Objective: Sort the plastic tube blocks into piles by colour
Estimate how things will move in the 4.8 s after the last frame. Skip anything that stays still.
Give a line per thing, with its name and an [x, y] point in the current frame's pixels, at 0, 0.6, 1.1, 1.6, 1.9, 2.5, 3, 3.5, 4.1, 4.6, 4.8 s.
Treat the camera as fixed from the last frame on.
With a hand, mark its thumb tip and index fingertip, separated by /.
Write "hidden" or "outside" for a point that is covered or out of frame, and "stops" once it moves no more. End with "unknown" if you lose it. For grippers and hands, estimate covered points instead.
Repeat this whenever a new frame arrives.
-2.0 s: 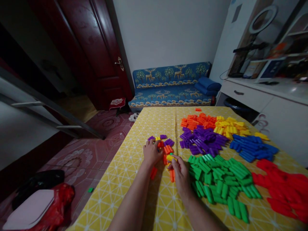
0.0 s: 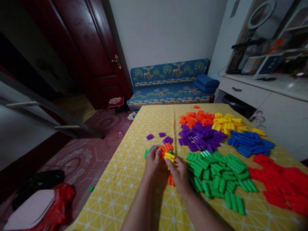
yellow tube blocks: [169, 157] [173, 158] [221, 131] hidden hidden hidden hidden hidden hidden hidden hidden
purple tube block: [168, 140] [168, 140] [168, 140] [168, 140] [168, 140] [163, 142] [180, 131] hidden hidden hidden hidden
purple tube block: [162, 135] [162, 135] [162, 135] [162, 135] [162, 135] [162, 135] [162, 135] [162, 135] [167, 132] [172, 129] hidden
handful of orange tube blocks: [167, 148] [167, 148] [167, 148] [167, 148] [167, 148] [167, 148] [167, 148] [163, 153] [162, 155] stops
red tube blocks: [152, 170] [152, 170] [152, 170] [152, 170] [161, 154] hidden hidden [161, 161] [171, 164] stops
left hand: [159, 147]/[162, 148] [166, 155]/[165, 145] [168, 158]/[166, 147] [167, 158]/[166, 148] [163, 157]/[164, 154] [160, 156]/[163, 156] [160, 156]/[163, 155] [153, 151]/[158, 149] [166, 140]/[165, 132] [175, 130]/[174, 129] [180, 128]/[179, 124]
right hand: [168, 159]/[167, 158] [169, 159]/[169, 154] [219, 123]/[219, 124] unknown

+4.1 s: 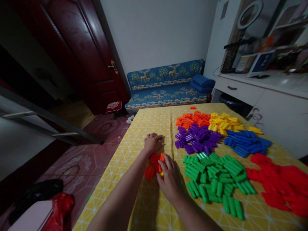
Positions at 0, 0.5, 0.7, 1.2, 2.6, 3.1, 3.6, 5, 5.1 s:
blue tube block: hidden hidden hidden [147, 156] [165, 162] [172, 161] hidden hidden hidden
green tube block: hidden hidden hidden hidden hidden hidden [151, 165] [225, 164] [222, 164]
single green tube: [162, 160] [162, 160] [162, 160] [162, 160] [162, 160] [162, 160] [162, 160] [166, 165] [165, 165]
orange tube block: hidden hidden hidden [151, 173] [166, 187] stops
handful of orange tube blocks: [156, 159] [156, 159] [156, 159] [157, 161] [157, 150] stops
left hand: [163, 144]/[161, 136] [171, 133]/[171, 131] [175, 131]/[175, 127] [149, 185]/[150, 159] [164, 156]/[161, 159] [159, 153]/[161, 155] [144, 148]/[151, 149] [169, 168]/[170, 162] [168, 167]/[170, 162]
right hand: [161, 173]/[158, 161] [163, 173]/[159, 160] [161, 172]/[159, 159] [162, 172]/[162, 155] [164, 165]/[164, 153] [173, 160]/[172, 155] [228, 140]/[239, 133] [214, 157]/[217, 159] [212, 157]/[214, 158]

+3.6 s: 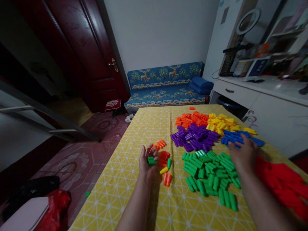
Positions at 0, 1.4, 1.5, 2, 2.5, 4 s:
green tube block: [152, 160] [221, 161] [219, 160] hidden hidden hidden
single green tube: [169, 164] [167, 160] [166, 160] [178, 163] hidden hidden
single yellow tube: [164, 171] hidden hidden hidden hidden [156, 161]
orange tube block: [167, 180] [167, 180] [167, 180] [167, 180] [167, 180] [162, 168]
left hand: [145, 145]/[152, 146] [169, 164]/[170, 158] [167, 163]/[170, 158] [178, 166]/[176, 159] [170, 160]/[167, 158] [153, 164]/[156, 160]
right hand: [225, 139]/[235, 132] [212, 154]/[214, 156] [210, 154]/[212, 156] [181, 165]/[178, 157] [199, 159]/[198, 156] [165, 170]/[162, 168]

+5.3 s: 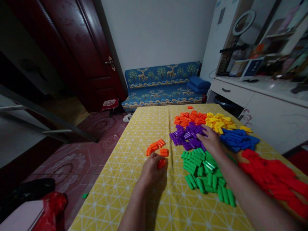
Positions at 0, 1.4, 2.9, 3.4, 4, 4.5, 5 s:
orange tube block: [161, 164] [203, 147] hidden hidden hidden hidden hidden
handful of orange tube blocks: [155, 147] [155, 147] [163, 142] [156, 146] [154, 148] [156, 149] [158, 145]
left hand: [165, 164]/[167, 160] [162, 154]/[163, 159] [167, 145]/[165, 140] [160, 143]/[159, 142] [142, 143]/[151, 136] [142, 142]/[154, 133] [147, 141]/[158, 134]
right hand: [198, 134]/[200, 125] [204, 147]/[203, 143] [166, 153]/[165, 151] [171, 151]/[169, 149] [166, 154]/[165, 148] [159, 159]/[161, 154] [165, 153]/[165, 152]

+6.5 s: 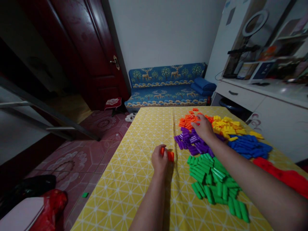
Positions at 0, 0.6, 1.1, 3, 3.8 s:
red tube blocks: [170, 156] [168, 156] [159, 150] hidden hidden
pile of green tube blocks: [216, 180] [216, 180] [216, 180] [216, 180] [182, 187]
pile of red tube blocks: [286, 176] [286, 176] [286, 176] [288, 190] [195, 184]
left hand: [166, 150]/[166, 147] [161, 146]/[164, 144] [162, 146]/[163, 143] [176, 158]/[172, 149] [186, 163]/[176, 142]
right hand: [192, 123]/[192, 117] [173, 162]/[165, 154] [178, 149]/[176, 139] outside/[298, 169] [185, 144]/[180, 139]

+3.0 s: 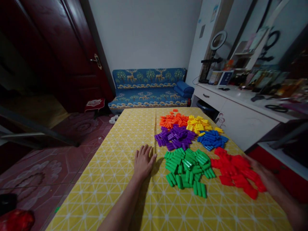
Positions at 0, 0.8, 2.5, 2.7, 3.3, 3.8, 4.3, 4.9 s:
pile of green tube blocks: [188, 167] [153, 179] [155, 163] [156, 165] [149, 172] [155, 163] [144, 160] [144, 160]
pile of red tube blocks: [236, 171] [165, 176] [169, 160] [160, 173] [162, 181] [155, 161] [155, 167] [155, 167]
pile of blue tube blocks: [212, 140] [212, 140] [179, 142] [166, 140] [162, 142] stops
pile of purple tube blocks: [175, 137] [175, 137] [175, 137] [163, 128] [157, 129] [157, 129] [157, 129] [149, 132]
left hand: [155, 155]/[152, 148] [161, 158]/[153, 141] [154, 149]/[152, 142] [155, 144]/[154, 138] [138, 199]/[140, 158] [156, 170]/[149, 147] [141, 148]/[138, 141] [135, 145]/[135, 139]
right hand: [254, 162]/[242, 154] [159, 141]/[157, 137] [180, 142]/[182, 139] [163, 140]/[164, 136] [184, 196]/[182, 162] [162, 173]/[164, 148] [175, 128]/[176, 124] [150, 140]/[147, 136]

